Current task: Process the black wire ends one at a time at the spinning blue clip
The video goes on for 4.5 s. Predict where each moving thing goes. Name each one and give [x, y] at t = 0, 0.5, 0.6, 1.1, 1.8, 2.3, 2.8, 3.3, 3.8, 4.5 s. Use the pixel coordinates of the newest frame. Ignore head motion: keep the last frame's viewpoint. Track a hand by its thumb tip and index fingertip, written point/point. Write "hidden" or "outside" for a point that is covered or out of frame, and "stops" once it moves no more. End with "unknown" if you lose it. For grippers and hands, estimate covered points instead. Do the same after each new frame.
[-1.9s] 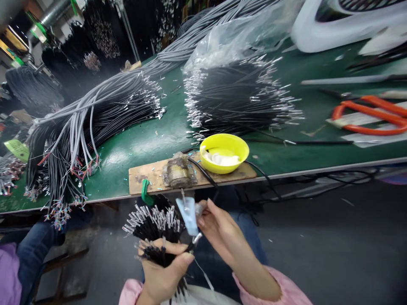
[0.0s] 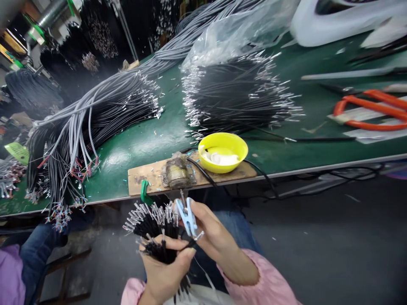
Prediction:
bundle of black wires: [159, 239] [159, 246] [159, 248] [164, 253] [165, 251] [163, 250] [162, 251] [162, 251] [163, 246] [160, 258]
left hand: [193, 244]/[191, 251] [186, 253]/[186, 260] [184, 252]/[184, 262] [187, 252]/[186, 260] [192, 254]/[186, 258] [187, 249]/[180, 256] [185, 250]/[181, 258] [188, 249]/[185, 257] [193, 250]/[188, 258] [192, 262]/[192, 260]
right hand: [188, 202]/[181, 208] [196, 226]/[192, 237] [197, 240]/[187, 241] [183, 244]/[186, 251] [188, 232]/[197, 251] [185, 236]/[193, 248] [184, 243]/[187, 252] [190, 236]/[194, 244] [199, 227]/[198, 230] [200, 239]/[204, 257]

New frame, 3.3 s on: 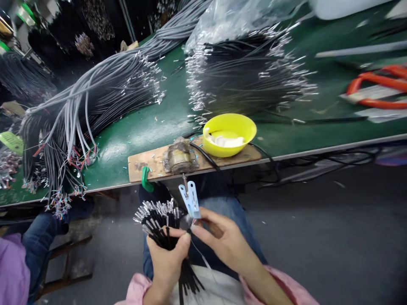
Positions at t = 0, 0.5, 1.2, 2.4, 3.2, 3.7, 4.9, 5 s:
bundle of black wires: [163, 234] [164, 229] [161, 240] [165, 236] [169, 237] [171, 238] stops
left hand: [188, 230]/[185, 238] [194, 232]/[188, 239] [192, 243]/[192, 241] [191, 239]/[188, 248] [194, 242]/[186, 258] [194, 240]/[184, 256] [196, 239]/[191, 260] [196, 240]/[191, 257]
right hand: [190, 218]/[194, 226] [200, 209]/[198, 213] [201, 221]/[205, 237] [201, 230]/[195, 231] [195, 237]/[189, 241] [195, 233]/[198, 244] [191, 232]/[190, 239] [190, 231]/[193, 244]

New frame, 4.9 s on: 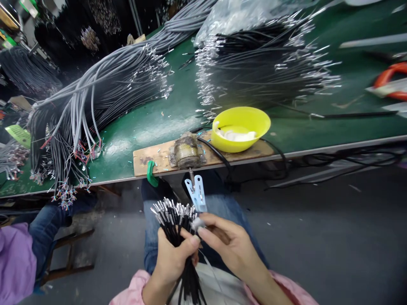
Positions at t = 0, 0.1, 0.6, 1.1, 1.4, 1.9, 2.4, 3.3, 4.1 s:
bundle of black wires: [175, 233] [175, 233] [177, 234] [178, 240] [176, 241] [177, 238] [173, 238] [177, 242] [172, 237]
left hand: [201, 232]/[194, 253] [200, 234]/[194, 251] [186, 229]/[198, 251] [204, 249]/[201, 252] [202, 249]/[198, 257] [206, 248]/[193, 251] [208, 245]/[197, 238] [202, 252]/[202, 263] [201, 241]/[193, 249]
right hand: [195, 225]/[194, 232] [194, 225]/[197, 238] [202, 215]/[220, 244] [197, 221]/[198, 223] [201, 213]/[200, 224] [198, 229]/[200, 225] [194, 225]/[203, 226] [194, 223]/[196, 226] [198, 227]/[197, 233]

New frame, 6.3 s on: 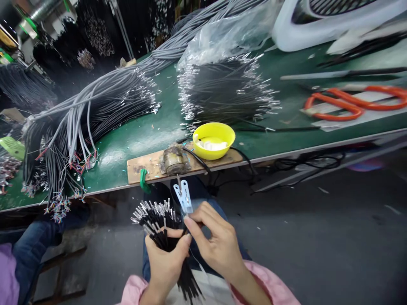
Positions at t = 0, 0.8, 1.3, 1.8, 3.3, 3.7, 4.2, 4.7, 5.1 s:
bundle of black wires: [162, 236] [167, 233] [167, 227] [168, 228] [166, 229] [166, 231] stops
left hand: [188, 232]/[184, 238] [187, 228]/[191, 244] [189, 224]/[186, 242] [191, 232]/[194, 253] [186, 232]/[186, 247] [191, 239]/[187, 254] [192, 244]/[191, 252] [195, 239]/[188, 253] [191, 238]/[187, 258]
right hand: [188, 216]/[193, 233] [192, 220]/[194, 236] [190, 219]/[191, 226] [201, 223]/[196, 235] [188, 227]/[188, 219] [196, 230]/[192, 240] [194, 225]/[187, 228] [191, 223]/[191, 230] [191, 219]/[193, 226]

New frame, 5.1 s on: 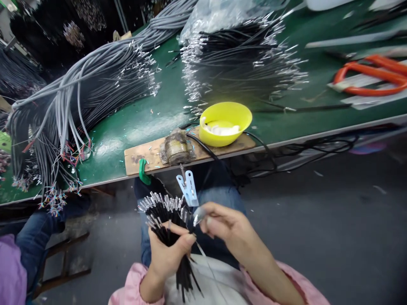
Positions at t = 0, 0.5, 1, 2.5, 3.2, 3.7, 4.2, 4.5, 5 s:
bundle of black wires: [165, 227] [166, 227] [164, 228] [169, 224] [166, 216] [165, 221] [155, 220] [155, 223] [159, 225]
left hand: [193, 231]/[188, 250] [194, 228]/[191, 244] [186, 222]/[186, 237] [188, 226]/[195, 236] [190, 215]/[192, 233] [192, 220]/[192, 234] [187, 224]/[185, 228] [184, 225]/[186, 227] [185, 230]/[184, 236]
right hand: [194, 212]/[195, 218] [197, 215]/[198, 229] [202, 218]/[203, 234] [177, 219]/[175, 221] [198, 204]/[195, 218] [195, 209]/[194, 219] [195, 199]/[193, 210] [188, 216]/[190, 227] [201, 199]/[204, 211]

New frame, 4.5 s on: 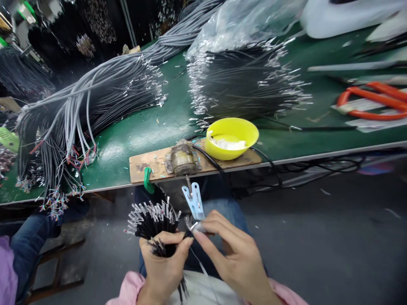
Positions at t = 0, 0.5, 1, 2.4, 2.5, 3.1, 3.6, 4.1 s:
bundle of black wires: [158, 234] [163, 236] [169, 235] [165, 235] [164, 233] [156, 226] [161, 224] [164, 236]
left hand: [189, 238]/[191, 240] [190, 243]/[188, 250] [197, 241]/[185, 262] [185, 232]/[185, 249] [187, 233]/[187, 248] [192, 238]/[190, 238] [198, 233]/[200, 236] [205, 253]/[204, 253]
right hand: [195, 229]/[197, 241] [208, 213]/[211, 226] [196, 238]/[192, 242] [189, 228]/[192, 236] [191, 228]/[193, 239] [196, 183]/[195, 203] [187, 183]/[198, 198] [202, 191]/[208, 211]

